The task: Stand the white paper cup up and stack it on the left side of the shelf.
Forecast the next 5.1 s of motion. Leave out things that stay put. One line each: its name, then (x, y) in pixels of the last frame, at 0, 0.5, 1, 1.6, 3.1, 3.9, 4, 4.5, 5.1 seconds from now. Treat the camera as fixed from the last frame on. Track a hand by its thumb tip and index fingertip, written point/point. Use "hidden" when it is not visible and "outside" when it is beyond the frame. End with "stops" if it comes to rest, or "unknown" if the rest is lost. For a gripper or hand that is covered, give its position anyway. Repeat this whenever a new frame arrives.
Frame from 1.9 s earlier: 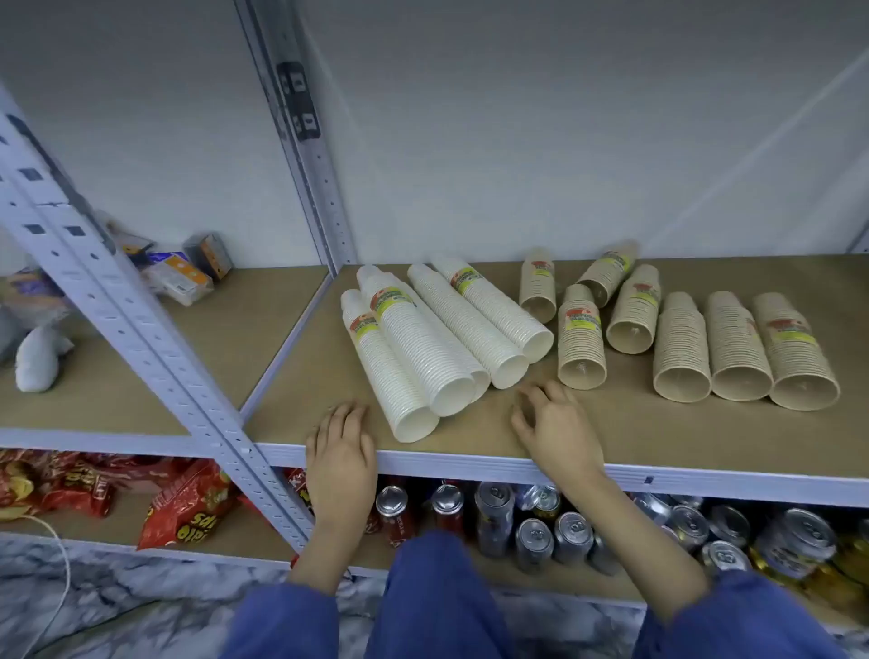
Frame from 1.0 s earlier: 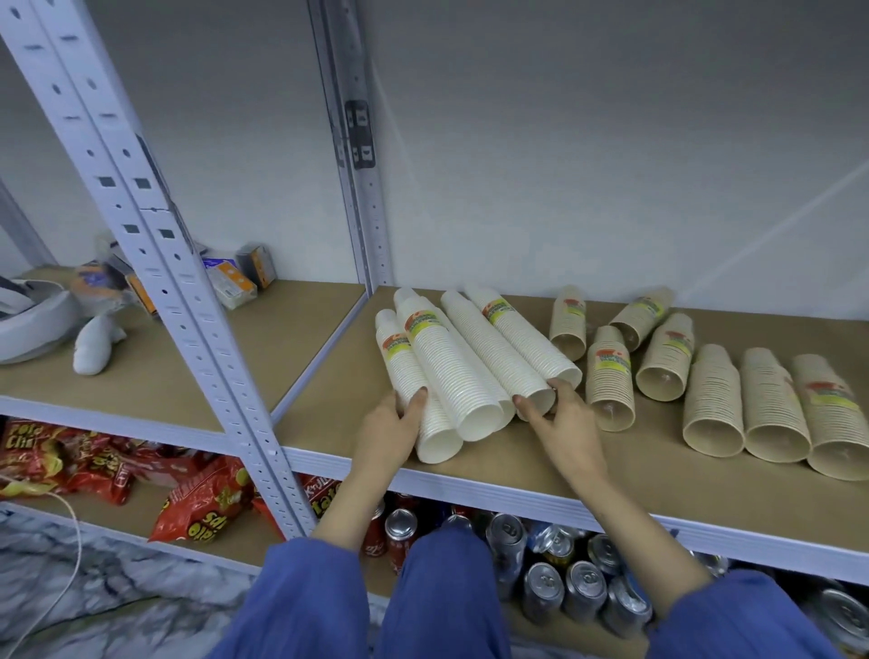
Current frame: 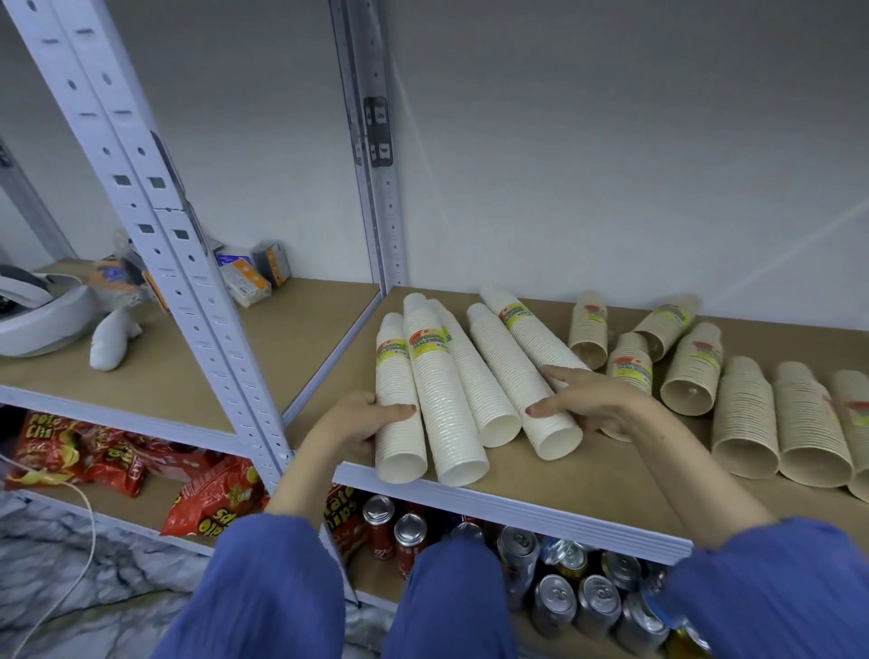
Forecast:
white paper cup stack: (396, 398) (349, 289) (361, 290) (352, 289) (341, 279) stops
white paper cup stack: (441, 389) (441, 389) (441, 389) (441, 389) (431, 406) (393, 295) (387, 295) stops
white paper cup stack: (475, 376) (475, 376) (475, 376) (475, 376) (472, 390) (469, 290) (467, 285) (452, 282) (450, 283)
white paper cup stack: (523, 380) (492, 262) (506, 271) (496, 264) (497, 249) stops
left hand: (415, 411)/(402, 409) (378, 356)/(330, 309) (381, 365)/(339, 321) (376, 384)/(341, 330) (449, 399)/(405, 357) (422, 356)/(362, 288) (413, 355)/(357, 291) (410, 350)/(362, 290) (419, 396)/(411, 349)
right hand: (523, 410)/(533, 367) (481, 345)/(514, 277) (483, 365)/(521, 303) (485, 360)/(514, 296) (452, 403)/(463, 350) (449, 360)/(488, 267) (444, 353)/(485, 267) (431, 351)/(466, 273) (494, 372)/(502, 331)

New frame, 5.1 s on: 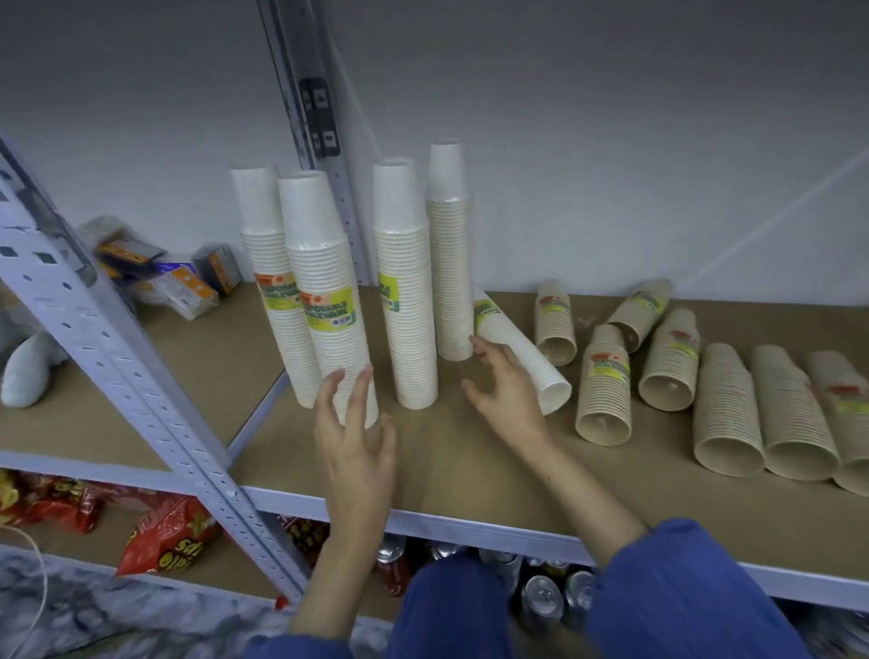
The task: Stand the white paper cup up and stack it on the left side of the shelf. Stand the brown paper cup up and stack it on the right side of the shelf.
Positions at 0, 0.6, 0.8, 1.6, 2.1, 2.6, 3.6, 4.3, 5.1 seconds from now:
white paper cup stack: (520, 351) (516, 349) (515, 354) (527, 268) (501, 274) stops
brown paper cup stack: (554, 323) (554, 323) (554, 323) (554, 323) (554, 323) (554, 323) (559, 334) (579, 347) (536, 364)
brown paper cup stack: (604, 385) (604, 385) (604, 385) (604, 385) (604, 385) (604, 385) (622, 406) (651, 344) (586, 341)
left hand: (380, 417)/(366, 366) (489, 432)/(478, 396) (489, 431)/(477, 394) (489, 430)/(479, 392) (488, 431)/(478, 393) (513, 411)/(513, 371) (585, 356)/(547, 327) (587, 396)/(566, 316) (554, 411)/(530, 353)
right hand: (463, 381)/(470, 335) (506, 364)/(525, 339) (499, 370)/(523, 341) (493, 360)/(541, 293) (485, 361)/(525, 294) (561, 355)/(579, 318) (598, 406)/(615, 393) (612, 383)/(695, 312) (566, 381)/(615, 320)

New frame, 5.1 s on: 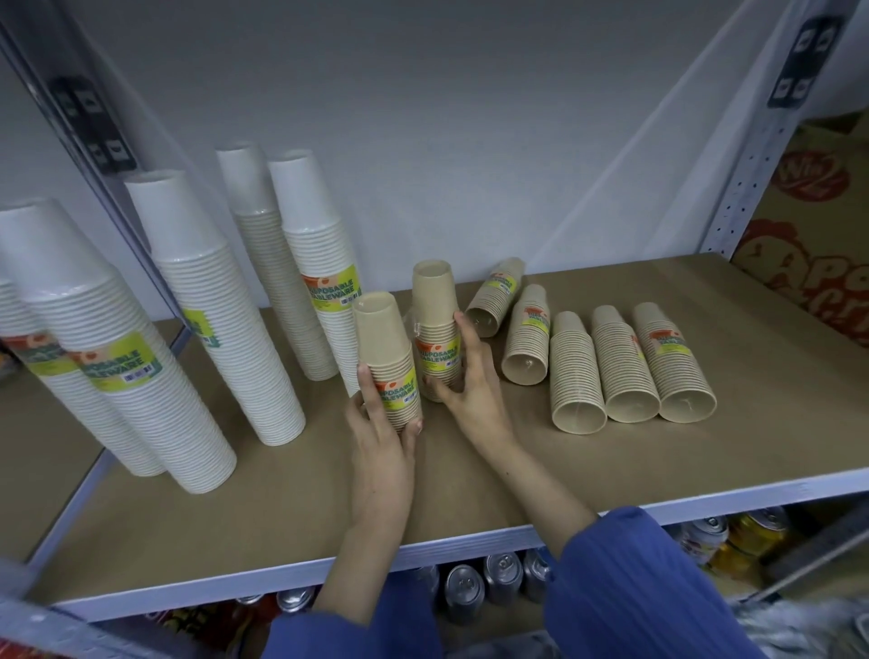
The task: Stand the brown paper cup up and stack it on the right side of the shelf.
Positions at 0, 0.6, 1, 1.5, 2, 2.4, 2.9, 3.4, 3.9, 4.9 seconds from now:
brown paper cup stack: (527, 334) (527, 334) (527, 334) (536, 329) (536, 350) (559, 318) (572, 308) stops
brown paper cup stack: (574, 372) (574, 372) (574, 372) (584, 369) (599, 379) (617, 328) (634, 307) stops
brown paper cup stack: (622, 363) (622, 363) (622, 363) (622, 363) (622, 363) (622, 363) (622, 363) (622, 363) (622, 363) (759, 348)
brown paper cup stack: (672, 361) (672, 361) (672, 361) (672, 361) (672, 361) (672, 361) (672, 361) (672, 361) (672, 361) (781, 329)
left hand: (419, 412)/(378, 361) (422, 434)/(369, 372) (508, 425)/(480, 370) (542, 342)/(516, 312) (557, 354)/(524, 313) (567, 354)/(536, 283) (581, 358)/(540, 286) (580, 358)/(544, 295) (578, 362)/(537, 294) (781, 357)/(725, 329)
right hand: (428, 378)/(458, 310) (438, 391)/(474, 321) (548, 367)/(569, 333) (572, 376)/(598, 358) (561, 391)/(595, 369) (601, 358)/(640, 291) (600, 350)/(666, 281) (605, 355)/(671, 291) (604, 355)/(668, 290) (827, 356)/(845, 336)

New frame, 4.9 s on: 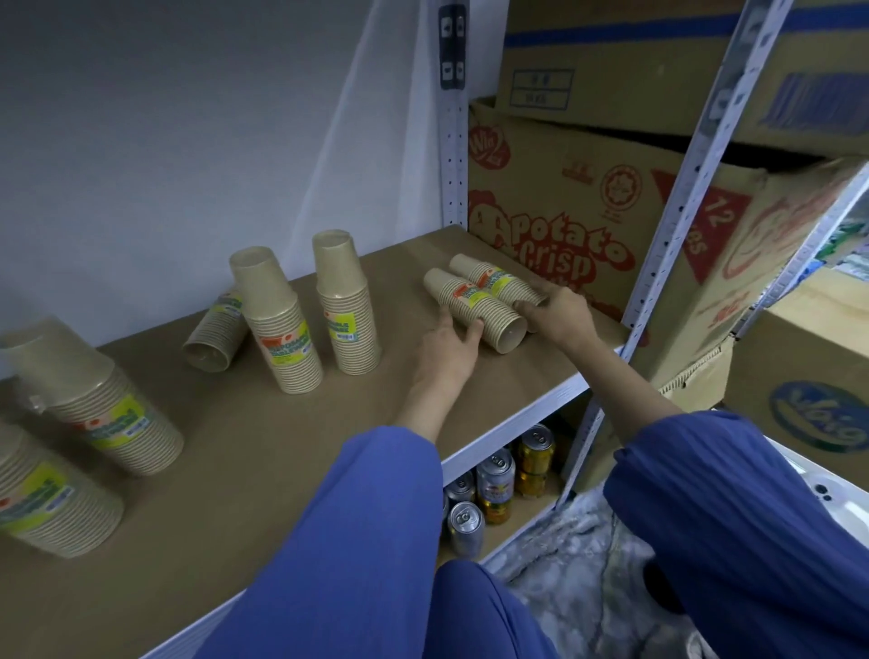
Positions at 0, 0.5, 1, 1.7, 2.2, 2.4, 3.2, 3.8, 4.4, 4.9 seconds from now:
brown paper cup stack: (475, 308) (464, 315) (473, 287) stops
brown paper cup stack: (498, 284) (517, 311) (522, 289) (528, 279) (526, 289) stops
left hand: (478, 316)/(443, 299) (484, 309)/(445, 304) (491, 319)/(440, 257) (489, 338)/(447, 268) (478, 374)/(435, 311) (421, 414)/(412, 380) (258, 462)/(234, 429) (258, 469)/(235, 426) stops
right hand: (516, 303)/(529, 281) (511, 321)/(537, 318) (514, 315)/(535, 256) (501, 325)/(553, 257) (501, 348)/(573, 288) (497, 376)/(528, 335) (199, 380)/(247, 336) (182, 345)/(211, 312) (189, 337)/(253, 318) (168, 359)/(226, 310)

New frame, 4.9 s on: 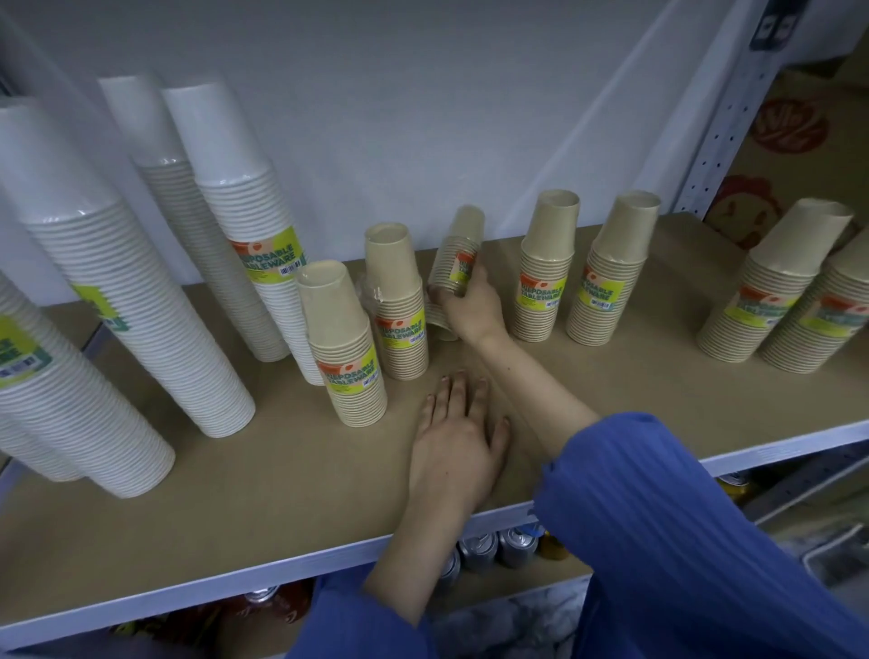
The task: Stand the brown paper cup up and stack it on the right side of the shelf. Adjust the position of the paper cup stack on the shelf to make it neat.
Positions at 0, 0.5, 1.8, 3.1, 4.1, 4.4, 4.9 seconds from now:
brown paper cup stack: (455, 268) (512, 287) (590, 319) stops
brown paper cup stack: (611, 270) (611, 270) (611, 270) (611, 270) (619, 272) (624, 272) (630, 271)
right hand: (430, 285)/(476, 252) (482, 339)/(554, 250) (557, 374)/(631, 292) (641, 283)/(703, 222) (630, 244)/(647, 178) (623, 252)/(650, 182) (633, 244)/(669, 179)

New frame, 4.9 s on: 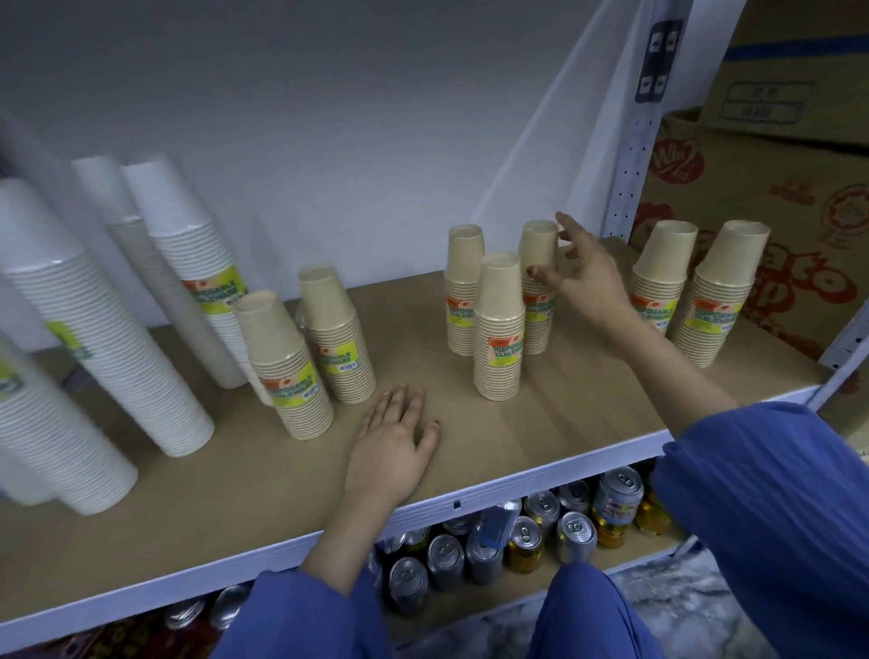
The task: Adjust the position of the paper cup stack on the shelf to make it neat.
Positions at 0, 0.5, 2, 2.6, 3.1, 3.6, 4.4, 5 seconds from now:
brown paper cup stack: (538, 288) (522, 275) (522, 275) (522, 275) (522, 275) hidden hidden hidden
left hand: (432, 414)/(418, 379) (404, 434)/(411, 406) (300, 453)/(272, 420) (300, 453)/(272, 422) (257, 484)/(246, 450) (122, 540)/(93, 520) (112, 543)/(88, 516) (115, 540)/(87, 515)
right hand: (533, 265)/(557, 210) (538, 281)/(544, 249) (316, 326)/(338, 253) (319, 328)/(337, 255) (320, 311)/(342, 256) (86, 339)/(108, 267) (68, 321)/(75, 219) (37, 331)/(68, 222)

